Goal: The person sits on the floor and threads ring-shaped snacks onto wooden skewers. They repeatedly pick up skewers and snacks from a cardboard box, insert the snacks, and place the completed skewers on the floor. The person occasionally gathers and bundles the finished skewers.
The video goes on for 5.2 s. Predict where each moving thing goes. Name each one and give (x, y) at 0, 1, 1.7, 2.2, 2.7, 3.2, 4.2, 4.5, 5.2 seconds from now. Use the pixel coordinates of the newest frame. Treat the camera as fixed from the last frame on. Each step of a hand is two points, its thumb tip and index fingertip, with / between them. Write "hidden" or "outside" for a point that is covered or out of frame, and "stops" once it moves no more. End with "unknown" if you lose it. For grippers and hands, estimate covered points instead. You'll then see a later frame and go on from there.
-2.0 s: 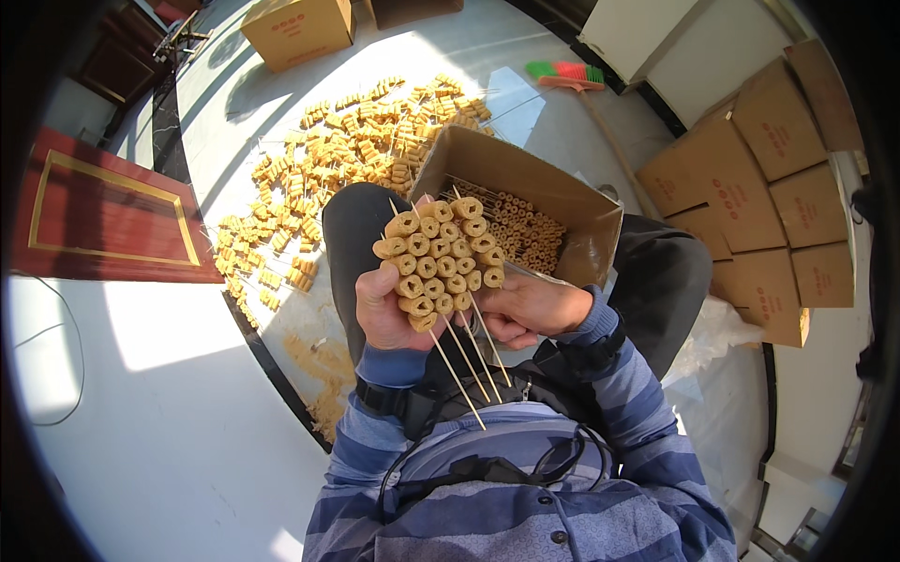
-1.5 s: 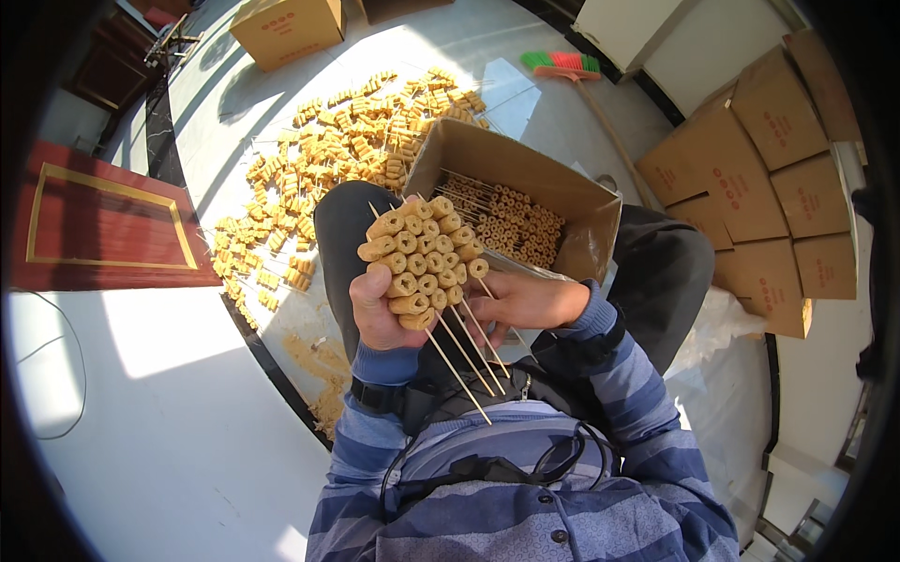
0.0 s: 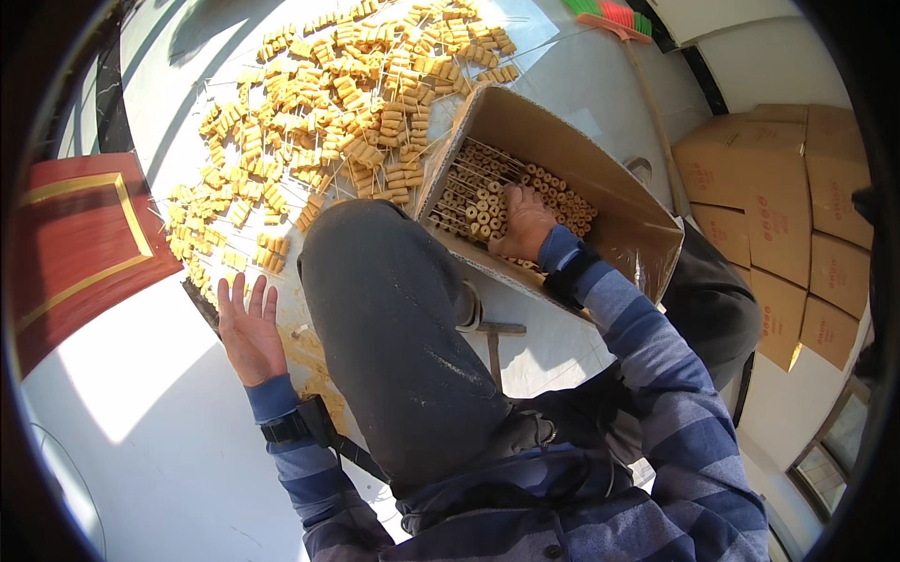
bunch of ring snack skewers: (492, 211) (465, 212) hidden hidden hidden hidden hidden hidden hidden
bunch of ring snack skewers: hidden hidden (274, 251) (274, 252) (295, 267) (286, 312) (310, 444) (385, 392) (639, 89)
left hand: (218, 300)/(223, 276) (339, 317)/(333, 300) (275, 291)/(276, 290) (259, 235)/(239, 275) (296, 255)/(271, 265) (263, 292)/(278, 283) (400, 433)/(403, 405) (413, 417)/(417, 389) (396, 292)/(379, 288)
right hand: (493, 245)/(513, 192) (466, 235)/(482, 183) (508, 194)/(506, 170) (588, 251)/(585, 232) (564, 256)/(562, 237) (453, 220)/(435, 191) (362, 489)/(320, 481) (436, 418)/(426, 394) (624, 234)/(595, 238)

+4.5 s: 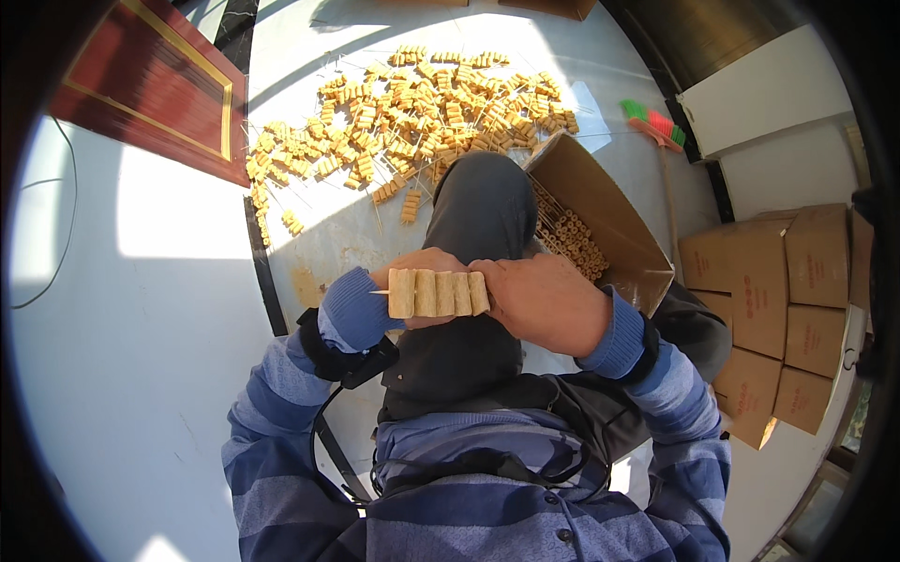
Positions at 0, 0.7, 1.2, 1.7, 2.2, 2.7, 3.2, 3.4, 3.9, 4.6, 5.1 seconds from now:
bunch of ring snack skewers: (439, 294) (651, 149) (610, 163) (609, 185) (598, 176) (604, 92) (642, 200) (652, 204) (602, 234) (572, 248) (569, 243)
left hand: (457, 316)/(470, 292) (428, 284)/(414, 278) (391, 264)/(378, 251) (392, 190)/(393, 180) (382, 203)/(380, 191) (466, 143)/(498, 116) (604, 243)/(654, 235) (625, 244)/(623, 158) (576, 228)/(599, 203) (529, 217)/(566, 197) (513, 231)/(558, 206)
right hand: (488, 302)/(486, 282) (631, 216)/(613, 222) (591, 211)/(580, 226) (598, 223)/(586, 238) (597, 219)/(580, 230) (619, 170)/(589, 181) (627, 281)/(605, 295) (653, 294)/(628, 299) (595, 316)/(569, 311) (586, 338)/(555, 329) (593, 330)/(560, 316)

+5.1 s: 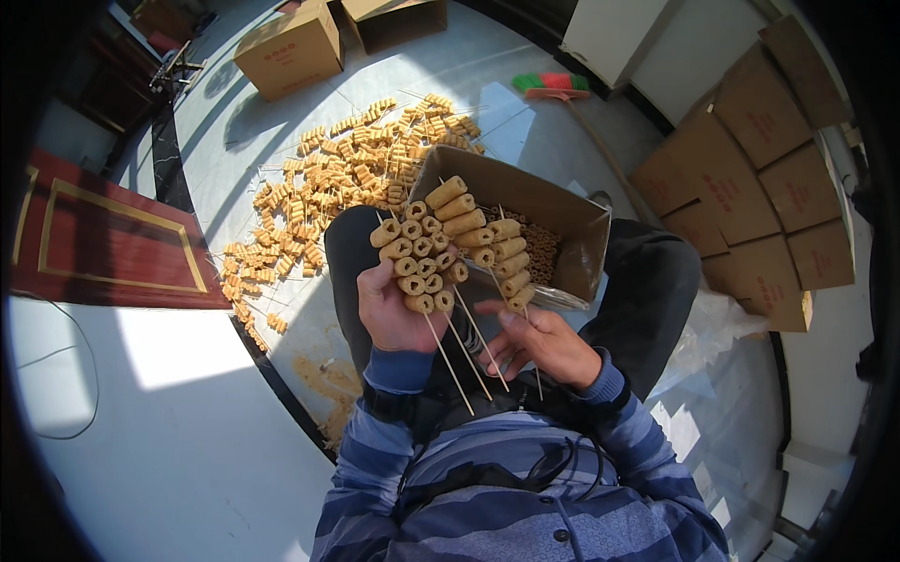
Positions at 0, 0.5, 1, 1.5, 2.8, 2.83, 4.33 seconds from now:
bunch of ring snack skewers: (447, 246) (443, 254) (419, 259) (442, 266) (440, 251) (441, 250) (458, 222)
left hand: (377, 264)/(416, 222) (376, 261)/(413, 216) (371, 264)/(418, 220) (387, 276)/(430, 230) (427, 275)/(426, 226) (429, 273)/(430, 224) (405, 210)/(406, 182)
right hand: (505, 312)/(480, 311) (499, 324)/(473, 324) (513, 296)/(509, 298) (486, 304)/(497, 294) (430, 297)/(462, 226) (432, 295)/(464, 223) (472, 230)/(474, 190)

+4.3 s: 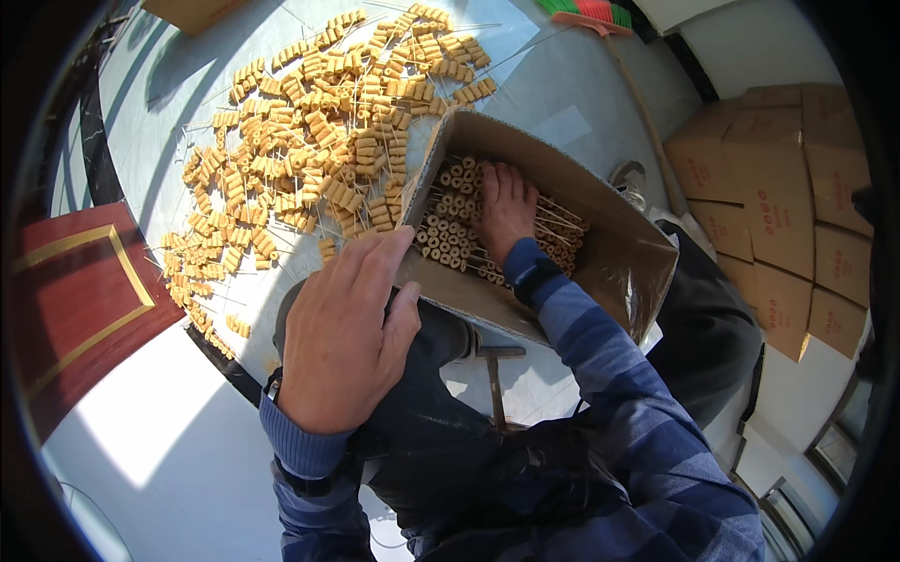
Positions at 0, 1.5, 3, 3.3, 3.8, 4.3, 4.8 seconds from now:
open cardboard box of snack skewers: (534, 228) (534, 228) (547, 249) (545, 257) (553, 260) (580, 226) (555, 207)
small wooden folding stool: (495, 377) (495, 377) (495, 377) (474, 380) (437, 386) (400, 390) (506, 351)
left hand: (407, 297)/(404, 234) (417, 290)/(415, 231) (296, 340)/(298, 309) (374, 395)/(373, 379) (399, 425)/(398, 411) (428, 411)/(430, 397) (415, 420)/(416, 410)
right hand: (478, 212)/(488, 162) (475, 227)/(475, 190) (487, 311)/(482, 274) (503, 295)/(503, 282) (491, 293)/(512, 270) (553, 249)/(552, 233) (567, 305)/(561, 279)

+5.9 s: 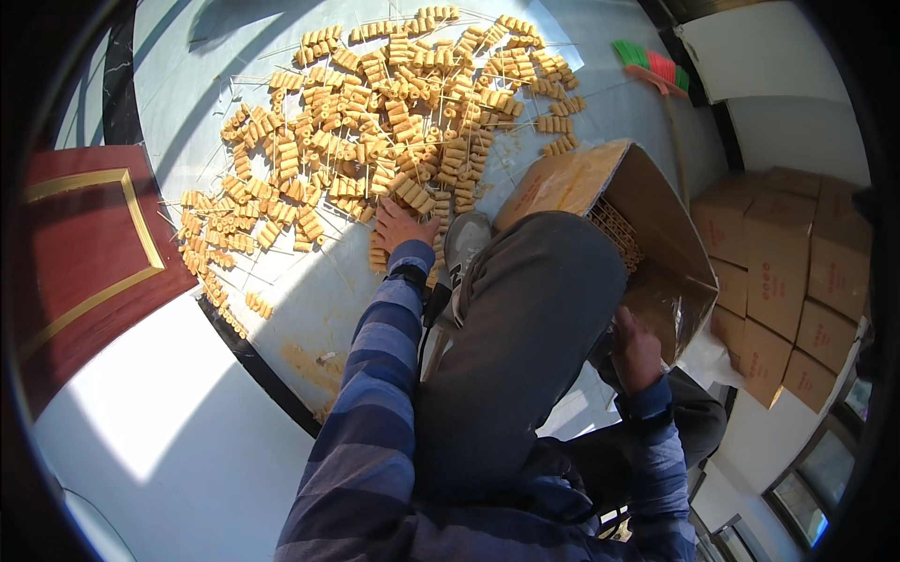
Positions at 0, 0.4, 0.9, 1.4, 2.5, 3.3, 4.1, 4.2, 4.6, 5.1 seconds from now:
bunch of ring snack skewers: (399, 225) (322, 244) (305, 263) (240, 251) (474, 397) (654, 233) (638, 276) (638, 289) (589, 294) (753, 346)
small wooden folding stool: (446, 366) (408, 364) stops
left hand: (435, 219)/(381, 198) (340, 237)/(322, 229) (312, 270)/(305, 261) (222, 264)/(237, 244) (449, 394)/(468, 334) (349, 228)/(339, 244) (319, 279)/(323, 289) (307, 293)/(313, 301) (443, 452)/(447, 447) (556, 484)/(544, 476)
right hand: (614, 332)/(613, 310) (609, 330)/(610, 305) (614, 315)/(609, 298) (624, 334)/(618, 315) (583, 395)/(572, 376) (634, 310)/(616, 316) (625, 366)/(604, 363) (616, 381)/(592, 375) (573, 426)/(505, 377) (675, 424)/(630, 423)

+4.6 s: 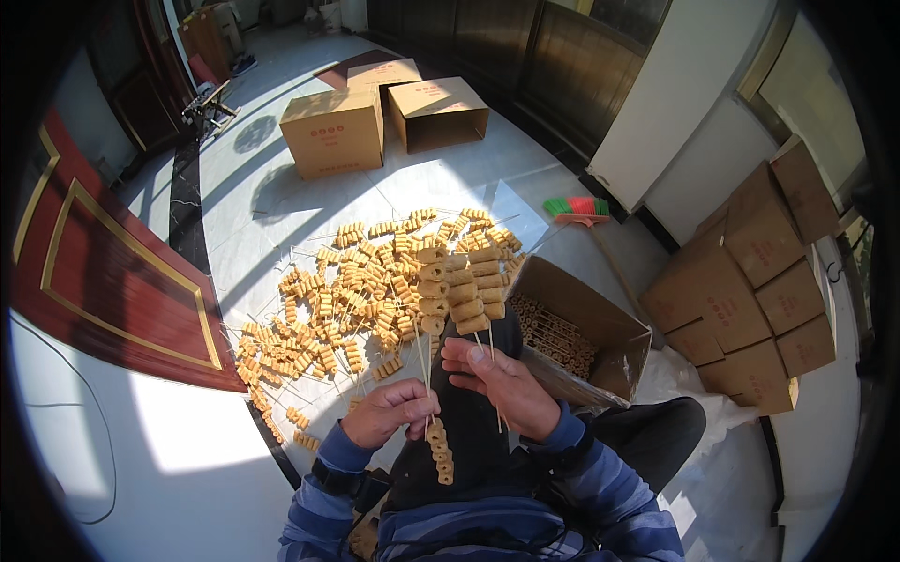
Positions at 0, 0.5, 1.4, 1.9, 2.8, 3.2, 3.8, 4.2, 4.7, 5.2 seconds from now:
bunch of ring snack skewers: (467, 291) (569, 287) (540, 336) (596, 293) (629, 289) (578, 339) (610, 368) (581, 375) (571, 381) (572, 384)
left hand: (425, 400)/(430, 412) (509, 436)/(505, 443) (517, 406)/(530, 395) (353, 344)/(350, 344) (347, 380)/(346, 379) (468, 386)/(503, 367) (563, 403)/(569, 369) (524, 345)/(546, 335) (529, 342)/(559, 331) (542, 369)/(563, 355)
right hand: (481, 352)/(451, 349) (548, 345)/(521, 353) (545, 393)/(533, 402) (600, 342)/(588, 356) (624, 332)/(608, 340) (578, 388)/(557, 400) (604, 425)/(585, 437) (582, 433)/(562, 447) (572, 437)/(545, 449) (568, 434)/(540, 441)

